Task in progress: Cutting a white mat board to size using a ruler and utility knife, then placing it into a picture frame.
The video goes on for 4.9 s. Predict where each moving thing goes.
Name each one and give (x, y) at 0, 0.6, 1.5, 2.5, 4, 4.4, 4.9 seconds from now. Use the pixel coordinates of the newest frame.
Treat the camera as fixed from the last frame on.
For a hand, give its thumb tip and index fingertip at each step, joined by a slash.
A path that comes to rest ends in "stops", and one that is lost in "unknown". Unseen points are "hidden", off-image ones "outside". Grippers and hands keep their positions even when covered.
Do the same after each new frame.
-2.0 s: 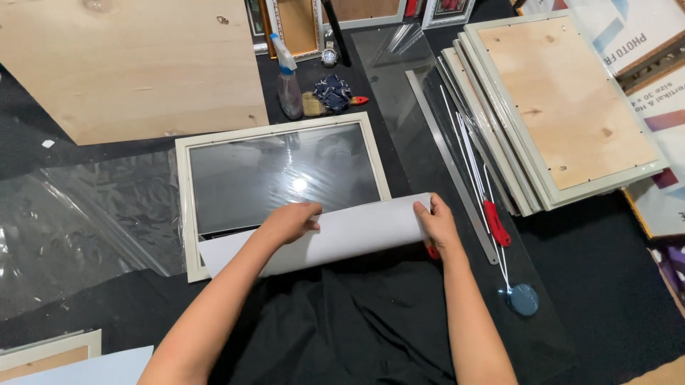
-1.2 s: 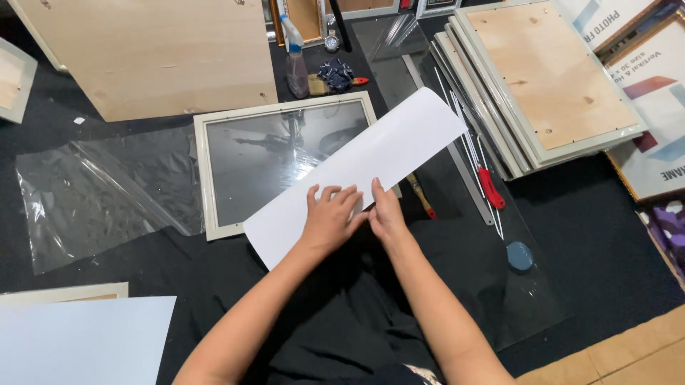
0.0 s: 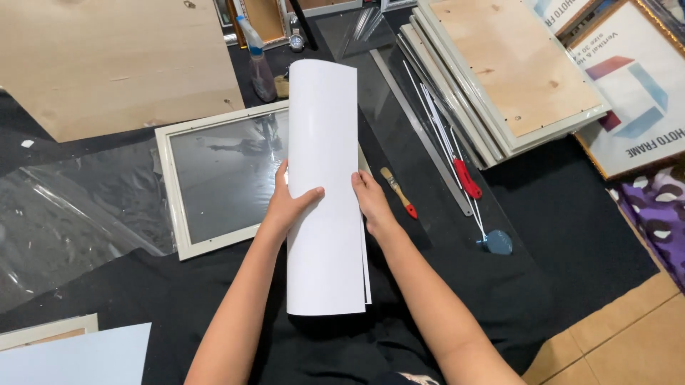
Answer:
folded white sheet: (324, 187) (368, 150) (377, 136) stops
left hand: (324, 188)/(284, 160) (380, 149)/(332, 128) (403, 128)/(396, 110) (399, 127)/(393, 110) stops
right hand: (351, 169)/(351, 168) (393, 170)/(393, 172) (406, 150)/(405, 149) (412, 148)/(409, 142) (420, 187)/(426, 184) (418, 191)/(425, 189) (419, 191)/(425, 190)

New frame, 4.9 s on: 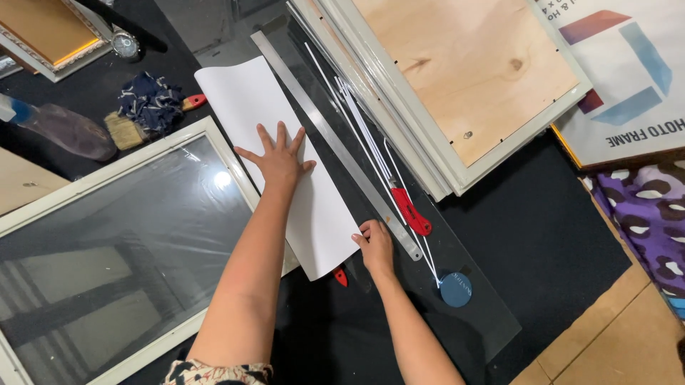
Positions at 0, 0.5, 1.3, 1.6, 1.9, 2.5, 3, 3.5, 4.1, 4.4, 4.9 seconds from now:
right hand: (353, 237)/(362, 232) (354, 237)/(360, 225) (355, 237)/(352, 215) (354, 237)/(352, 215) (354, 237)/(351, 216) (355, 237)/(352, 216) (355, 237)/(352, 215) (355, 237)/(353, 215) (356, 243)/(365, 231) (356, 243)/(366, 231) (357, 241)/(347, 221)

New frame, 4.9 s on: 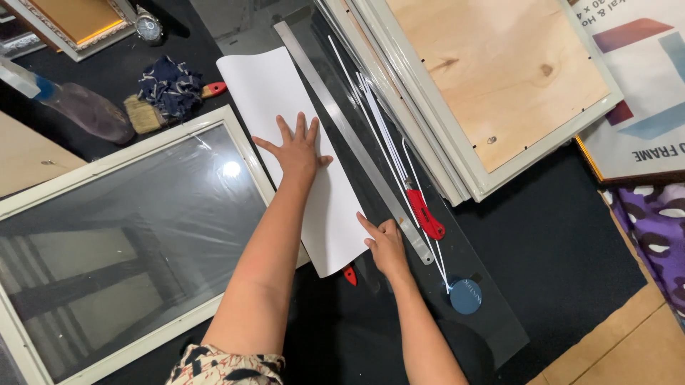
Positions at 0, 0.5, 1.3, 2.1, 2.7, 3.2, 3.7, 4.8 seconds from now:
long metal ruler: (354, 143) (354, 143) (355, 145) (342, 136) (329, 138) (354, 141) (352, 141) (324, 150)
left hand: (329, 160)/(315, 121) (304, 137)/(309, 114) (307, 158)/(308, 113) (307, 149)/(308, 113) (298, 151)/(306, 115) (297, 149)/(308, 116) (292, 156)/(308, 117) (296, 151)/(308, 111)
right hand: (368, 240)/(359, 219) (367, 241)/(359, 218) (391, 216)/(398, 206) (368, 213)/(379, 200) (361, 217)/(368, 203) (363, 205)/(382, 194) (364, 206)/(381, 196) (352, 216)/(362, 198)

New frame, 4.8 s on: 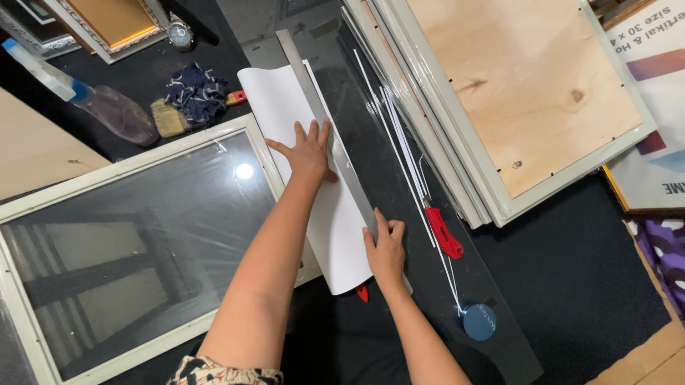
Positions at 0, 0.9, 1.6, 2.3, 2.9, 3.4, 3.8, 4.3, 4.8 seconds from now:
left hand: (314, 163)/(329, 123) (320, 172)/(328, 129) (318, 169)/(329, 129) (337, 172)/(327, 128) stops
right hand: (366, 231)/(377, 213) (365, 231)/(368, 213) (383, 280)/(393, 262) stops

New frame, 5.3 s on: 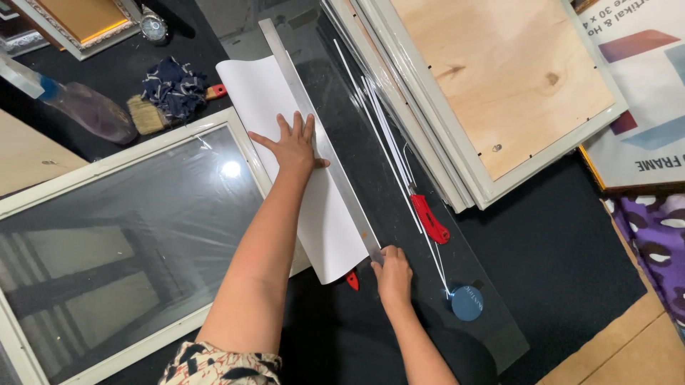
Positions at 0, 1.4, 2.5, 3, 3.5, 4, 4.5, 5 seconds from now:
red utility knife: (429, 218) (429, 218) (429, 218) (429, 218) (429, 218) (425, 217) (412, 209) (372, 200)
left hand: (326, 165)/(311, 118) (325, 165)/(310, 118) (325, 164)/(310, 118) (326, 164)/(310, 118) (326, 159)/(310, 117) (313, 150)/(312, 116) (324, 158)/(311, 113) (323, 157)/(311, 114)
right hand: (374, 264)/(384, 256) (375, 264)/(384, 255) (374, 265)/(383, 256) (374, 264)/(381, 257) (373, 264)/(382, 257) (410, 222)/(422, 214) (406, 212)/(411, 207) (354, 209)/(374, 197)

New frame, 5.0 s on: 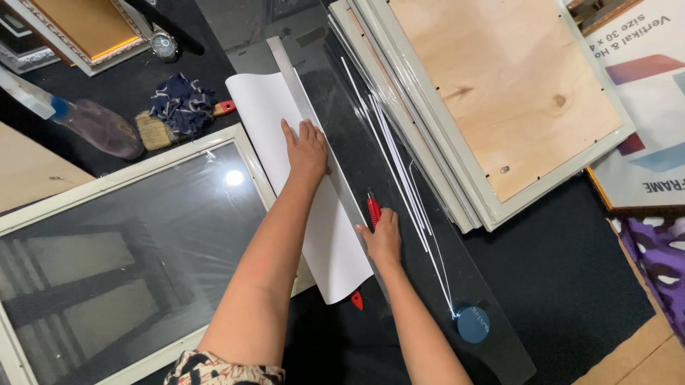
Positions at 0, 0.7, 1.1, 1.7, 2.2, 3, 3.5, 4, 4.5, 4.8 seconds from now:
red utility knife: (377, 216) (374, 217) (373, 217) (375, 216) (335, 108) (313, 90) (322, 116) (309, 85) (320, 109) (329, 117)
left hand: (329, 173)/(318, 130) (327, 172)/(314, 125) (327, 168)/(315, 125) (327, 162)/(311, 114) (322, 153)/(310, 112) (313, 139)/(312, 108) (311, 132)/(311, 112) stops
right hand: (359, 226)/(380, 213) (359, 226)/(379, 215) (359, 225)/(378, 215) (359, 227)/(378, 217) (332, 111)/(334, 108) (312, 97)/(317, 95) (322, 122)/(327, 121) (309, 91)/(315, 92) (318, 116)/(325, 114) (326, 122)/(333, 122)

